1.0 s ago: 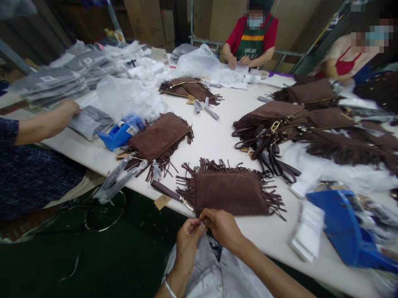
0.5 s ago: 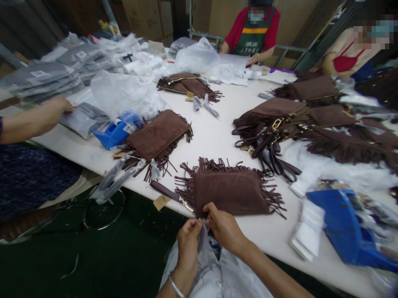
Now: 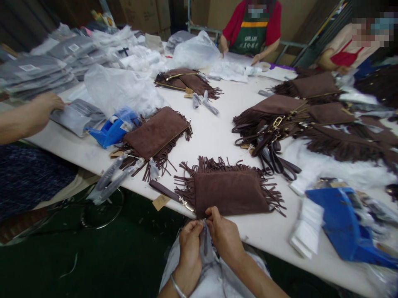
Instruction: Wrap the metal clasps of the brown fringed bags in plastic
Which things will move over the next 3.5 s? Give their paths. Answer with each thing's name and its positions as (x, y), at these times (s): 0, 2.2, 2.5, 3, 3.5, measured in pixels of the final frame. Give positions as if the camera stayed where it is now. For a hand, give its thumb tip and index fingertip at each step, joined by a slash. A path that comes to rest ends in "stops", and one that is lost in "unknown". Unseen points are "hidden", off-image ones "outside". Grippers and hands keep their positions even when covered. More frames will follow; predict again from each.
clear plastic sleeve: (205, 238) hidden (203, 241) (205, 249) (205, 249)
right hand: (213, 222)/(207, 215) (234, 219)/(230, 211) (210, 240)/(203, 230) (207, 237)/(204, 230) (206, 263)/(211, 261)

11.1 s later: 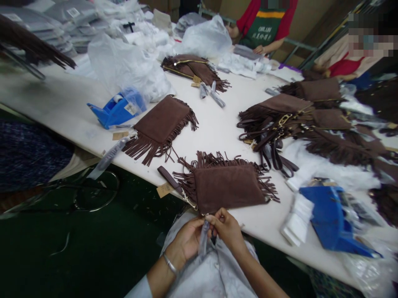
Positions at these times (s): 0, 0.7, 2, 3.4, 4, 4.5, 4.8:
brown fringed bag with wrist strap: (228, 185) (231, 187) (249, 177) (248, 179) (246, 178) (251, 179) (249, 179)
clear plastic sleeve: (204, 237) (199, 234) (209, 207) stops
brown paper hang tag with string: (164, 190) (164, 190) (183, 202) (183, 215) hidden hidden hidden
left hand: (209, 221)/(209, 219) (207, 219)/(210, 221) (181, 205)/(185, 204) (190, 200)/(191, 202) (184, 202)/(180, 197) (189, 206)/(191, 201) (188, 204)/(191, 200)
right hand: (209, 215)/(216, 222) (215, 213)/(210, 229) (225, 189)/(224, 176) (181, 215)/(176, 218) (210, 237)/(207, 243) (203, 217)/(198, 205) (198, 195)/(194, 197)

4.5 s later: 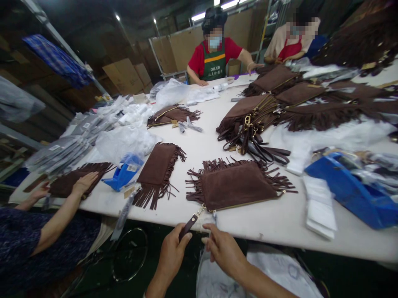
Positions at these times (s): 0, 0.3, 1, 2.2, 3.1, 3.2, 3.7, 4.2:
brown fringed bag with wrist strap: (238, 185) (237, 185) (233, 184) (234, 189) (225, 183) stops
brown paper hang tag with string: hidden hidden (195, 241) hidden (192, 227) hidden hidden hidden
left hand: (190, 233)/(193, 229) (188, 233)/(191, 228) (174, 216)/(180, 207) (187, 213)/(190, 216) (190, 203)/(188, 201) (190, 203)/(189, 202) (193, 201)/(194, 202) (194, 202)/(195, 203)
right hand: (207, 240)/(201, 230) (197, 220)/(197, 223) (185, 232)/(187, 239) (193, 209)/(186, 207) (194, 194)/(201, 195) stops

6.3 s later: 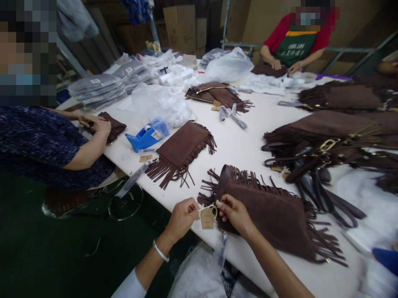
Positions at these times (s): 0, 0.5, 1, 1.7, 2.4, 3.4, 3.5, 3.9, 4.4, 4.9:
brown fringed bag with wrist strap: (268, 215) (266, 217) (263, 219) (263, 219) (259, 222) (268, 223) (267, 226) (265, 236) (264, 241) (258, 226)
brown paper hang tag with string: (207, 218) (205, 215) (199, 218) (207, 211) (188, 211) (179, 222) (173, 224) (167, 241) (173, 266) (190, 258)
left hand: (198, 215)/(198, 215) (194, 203)/(191, 204) (192, 201)/(190, 201) (189, 205)/(188, 205) (185, 204)/(190, 206) (177, 217)/(179, 220) (167, 218)/(167, 220) (163, 229)/(165, 231) (168, 242)/(175, 247) (177, 232)/(179, 238)
right hand: (217, 202)/(222, 207) (215, 202)/(217, 199) (204, 225)/(200, 214) (218, 213)/(215, 212) (199, 214)/(193, 213) (206, 215)/(204, 219) (211, 224)/(206, 222) (208, 231)/(200, 224) (208, 219)/(202, 212) (209, 216)/(206, 210)

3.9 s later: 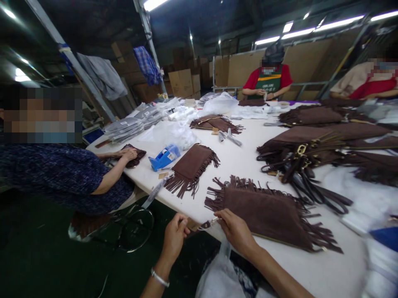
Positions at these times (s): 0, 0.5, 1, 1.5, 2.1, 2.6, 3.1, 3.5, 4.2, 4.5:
clear plastic sleeve: (225, 250) (225, 250) (225, 250) (225, 250) (225, 250) (225, 250) (225, 250) (225, 250) (221, 232) (222, 233)
brown paper hang tag with string: (192, 225) (200, 234) (211, 227) (211, 227) (212, 225) (209, 220) (217, 208) (226, 229) (234, 225) (249, 219)
left hand: (187, 220)/(188, 224) (194, 224)/(199, 229) (198, 222)/(200, 228) (209, 216)/(212, 215) (208, 211)/(211, 211) (205, 208)/(209, 209) (199, 201)/(205, 195) (222, 220)/(223, 220) (224, 211)/(223, 218) (222, 227)/(225, 234)
right hand: (222, 219)/(215, 215) (221, 212)/(215, 208) (221, 209)/(219, 206) (222, 210)/(217, 205) (216, 209)/(215, 210) (211, 210)/(214, 217) (221, 208)/(225, 215) (227, 214)/(230, 219) (232, 215)/(235, 221) (254, 220)/(251, 225)

